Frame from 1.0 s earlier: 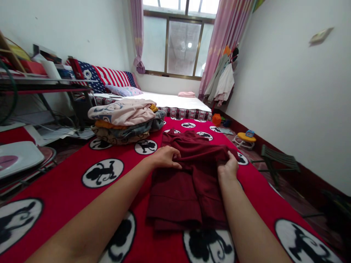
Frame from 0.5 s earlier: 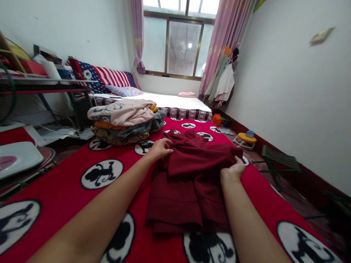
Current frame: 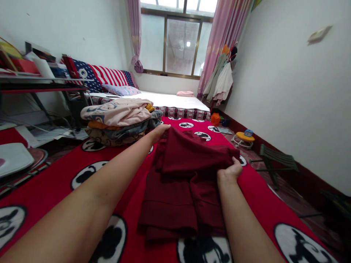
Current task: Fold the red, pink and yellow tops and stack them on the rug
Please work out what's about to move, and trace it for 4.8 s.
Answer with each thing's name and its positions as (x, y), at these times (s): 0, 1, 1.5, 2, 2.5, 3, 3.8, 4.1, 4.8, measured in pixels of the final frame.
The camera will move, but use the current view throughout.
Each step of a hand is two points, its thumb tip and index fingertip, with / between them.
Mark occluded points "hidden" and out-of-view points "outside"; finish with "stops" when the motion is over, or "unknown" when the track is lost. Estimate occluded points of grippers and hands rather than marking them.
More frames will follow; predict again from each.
dark red zip top: (186, 181) (183, 175) (183, 175) (183, 175) (180, 180) (183, 181) (190, 184) (188, 182) (185, 186)
left hand: (173, 128)/(173, 133) (27, 162)/(37, 152) outside (36, 148)/(45, 145) (174, 178)/(180, 167) (178, 179)/(181, 172) (178, 178)/(187, 172) (178, 178)/(186, 173) (178, 181)/(186, 174)
right hand: (230, 156)/(231, 154) (187, 155)/(185, 155) unknown

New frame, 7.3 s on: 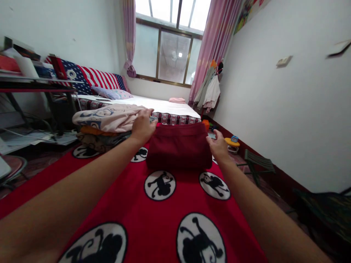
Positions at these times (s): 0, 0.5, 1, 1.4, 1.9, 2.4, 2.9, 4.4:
dark red zip top: (179, 146) (180, 155) (174, 155) (176, 153) (176, 152) (176, 156) (177, 156) (185, 157)
left hand: (159, 121)/(160, 113) (178, 156)/(174, 150) (184, 163)/(187, 154) (183, 162)/(186, 154) (184, 162)/(185, 154) (170, 148)/(167, 144) (161, 148)/(155, 138) unknown
right hand: (206, 136)/(209, 129) (190, 155)/(189, 152) (188, 154)/(188, 145) (183, 158)/(181, 150) (183, 157)/(181, 150) (185, 155)/(185, 151) (195, 154)/(202, 148) (201, 155)/(200, 154)

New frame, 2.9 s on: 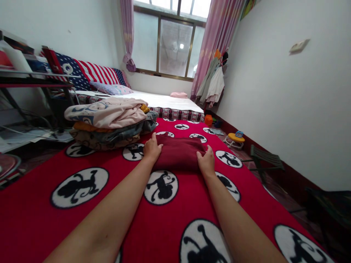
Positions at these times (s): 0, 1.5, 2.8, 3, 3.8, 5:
dark red zip top: (179, 153) (188, 155) (188, 156) (188, 156) hidden (197, 147)
right hand: (199, 151)/(207, 144) (206, 152)/(205, 151) (185, 147)/(184, 141) (185, 147)/(186, 141) unknown

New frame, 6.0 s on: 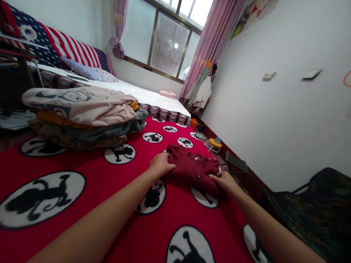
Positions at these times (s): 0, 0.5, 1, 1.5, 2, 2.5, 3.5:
dark red zip top: (193, 168) (199, 169) (190, 161) (199, 119) (187, 135) stops
left hand: (176, 166)/(171, 157) (183, 165)/(191, 161) (176, 152)/(178, 151) (169, 157)/(171, 152) (169, 159)/(172, 157) (168, 159)/(172, 159) (150, 141)/(154, 142)
right hand: (209, 174)/(217, 182) (206, 161)/(208, 152) (187, 177)/(185, 164) (196, 126)/(198, 118) (186, 140)/(194, 133) (175, 143)/(179, 139) (171, 162)/(174, 155)

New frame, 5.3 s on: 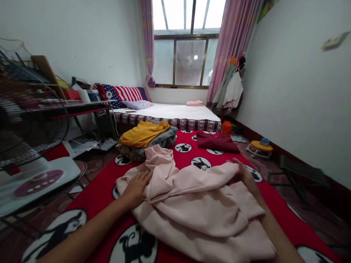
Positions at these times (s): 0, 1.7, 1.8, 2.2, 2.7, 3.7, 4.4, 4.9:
pale pink sweatshirt: (192, 201) (197, 204) (198, 205) (207, 160) (207, 166) (191, 188) stops
clothes pile with yellow top: (146, 139) (146, 139) (146, 139) (146, 139) (146, 139) (146, 139) (151, 135) (151, 133)
left hand: (149, 190)/(155, 173) (169, 214)/(176, 205) (170, 215)/(177, 211) (174, 129)/(179, 119) (192, 198)/(202, 194) (158, 168)/(161, 158) (155, 149)/(161, 147) (148, 147)/(154, 144)

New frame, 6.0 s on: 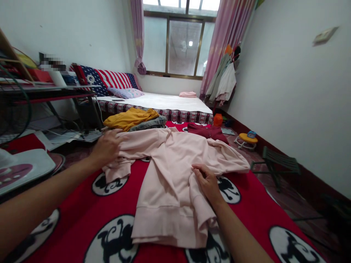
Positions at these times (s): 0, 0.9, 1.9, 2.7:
pale pink sweatshirt: (175, 179) (172, 180) (177, 196) (177, 189)
left hand: (121, 147)/(129, 141) (128, 171)/(131, 172) (105, 197)/(114, 206) (158, 149)/(156, 142)
right hand: (196, 169)/(192, 167) (237, 173)/(236, 169) (242, 208)/(236, 200) (204, 149)/(202, 143)

